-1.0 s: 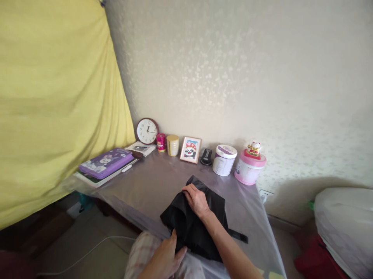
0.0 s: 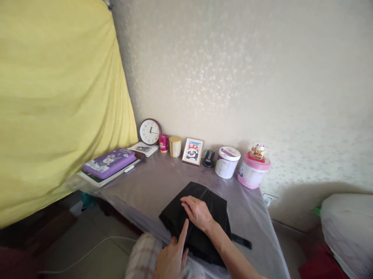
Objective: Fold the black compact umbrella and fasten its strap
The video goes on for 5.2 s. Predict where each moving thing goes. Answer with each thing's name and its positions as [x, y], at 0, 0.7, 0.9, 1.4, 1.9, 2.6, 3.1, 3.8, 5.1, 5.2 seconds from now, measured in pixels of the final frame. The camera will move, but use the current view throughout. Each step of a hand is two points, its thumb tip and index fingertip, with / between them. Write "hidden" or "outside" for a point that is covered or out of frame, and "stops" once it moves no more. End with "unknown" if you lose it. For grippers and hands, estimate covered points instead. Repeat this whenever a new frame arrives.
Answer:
left hand: [182, 248]/[186, 223] [182, 247]/[179, 223] [180, 248]/[178, 224] [181, 246]/[177, 224] [182, 245]/[177, 224] [183, 248]/[179, 226] [182, 252]/[174, 225] [181, 252]/[181, 226] [181, 251]/[179, 224] [181, 251]/[178, 223]
right hand: [184, 204]/[180, 202] [179, 208]/[178, 208] [180, 205]/[183, 208] [225, 188]/[221, 186] [226, 231]/[214, 223] [186, 198]/[181, 197] [182, 202]/[178, 201] [181, 207]/[176, 202] [211, 191]/[207, 189] [219, 194]/[214, 190]

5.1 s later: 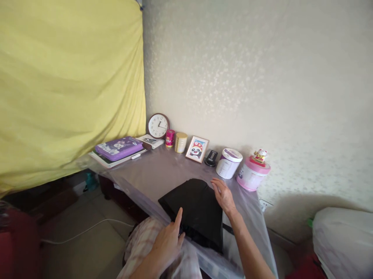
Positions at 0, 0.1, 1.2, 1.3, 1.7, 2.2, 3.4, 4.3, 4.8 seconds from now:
black compact umbrella: [194, 212] [194, 211] [194, 217] [193, 217] [194, 216] [194, 212] [195, 218] [266, 235] [209, 217]
left hand: [180, 232]/[180, 209] [180, 232]/[179, 208] [183, 233]/[181, 215] [184, 234]/[182, 218] [181, 236]/[176, 208] [178, 238]/[182, 213] [178, 238]/[178, 209] [199, 270]/[194, 217] [185, 238]/[183, 223]
right hand: [213, 184]/[209, 182] [220, 188]/[216, 184] [192, 187]/[188, 186] [188, 189]/[184, 188] [187, 192]/[183, 191] [184, 210]/[179, 208] [198, 184]/[196, 185] unknown

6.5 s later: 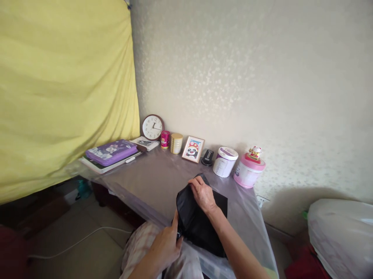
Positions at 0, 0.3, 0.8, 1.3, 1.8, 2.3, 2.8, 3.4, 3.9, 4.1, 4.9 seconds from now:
right hand: [192, 184]/[188, 183] [185, 189]/[183, 190] [185, 190]/[182, 191] [185, 202]/[182, 201] [195, 183]/[193, 184] [186, 192]/[188, 196] [191, 186]/[191, 191] [193, 184]/[192, 190] [200, 183]/[198, 183] [223, 191]/[218, 187] [223, 221]/[215, 219]

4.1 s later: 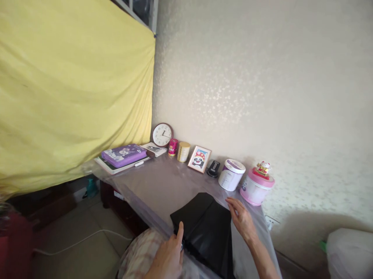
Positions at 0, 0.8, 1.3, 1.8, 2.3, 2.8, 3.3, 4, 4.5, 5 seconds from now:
right hand: [228, 204]/[224, 200] [227, 238]/[219, 234] [207, 197]/[202, 195] [189, 198]/[186, 199] [189, 202]/[185, 200] [200, 198]/[197, 197] [190, 203]/[190, 209] [233, 241]/[222, 229] [218, 218]/[211, 215] [191, 201]/[187, 201]

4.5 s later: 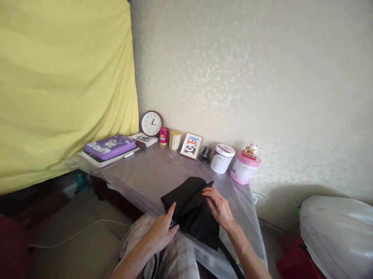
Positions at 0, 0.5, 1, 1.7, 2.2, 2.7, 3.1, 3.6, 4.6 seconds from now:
left hand: [175, 224]/[174, 203] [175, 229]/[175, 210] [175, 233]/[180, 205] [175, 232]/[177, 206] [175, 232]/[176, 207] [175, 229]/[175, 206] [175, 228]/[174, 205] [175, 228]/[174, 205] [174, 233]/[178, 204]
right hand: [208, 197]/[201, 196] [183, 185]/[180, 185] [183, 188]/[180, 188] [189, 189]/[186, 189] [183, 192]/[180, 194] [219, 194]/[213, 192] [222, 223]/[210, 214] [210, 203]/[203, 200] [182, 188]/[179, 189]

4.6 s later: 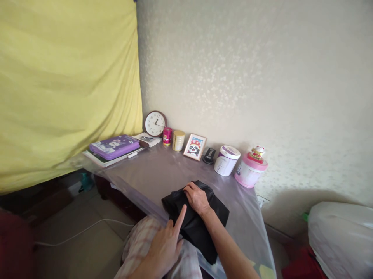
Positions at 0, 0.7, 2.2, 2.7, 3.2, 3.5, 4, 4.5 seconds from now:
left hand: [178, 238]/[182, 208] [173, 233]/[180, 211] [176, 234]/[177, 210] [176, 234]/[177, 209] [175, 236]/[176, 214] [176, 236]/[176, 206] [176, 235]/[181, 211] [175, 235]/[180, 211]
right hand: [186, 190]/[183, 192] [185, 202]/[182, 203] [228, 231]/[216, 220] [216, 205]/[209, 203] [188, 185]/[184, 187] [186, 188]/[183, 189] [188, 201]/[184, 200] [193, 188]/[188, 188]

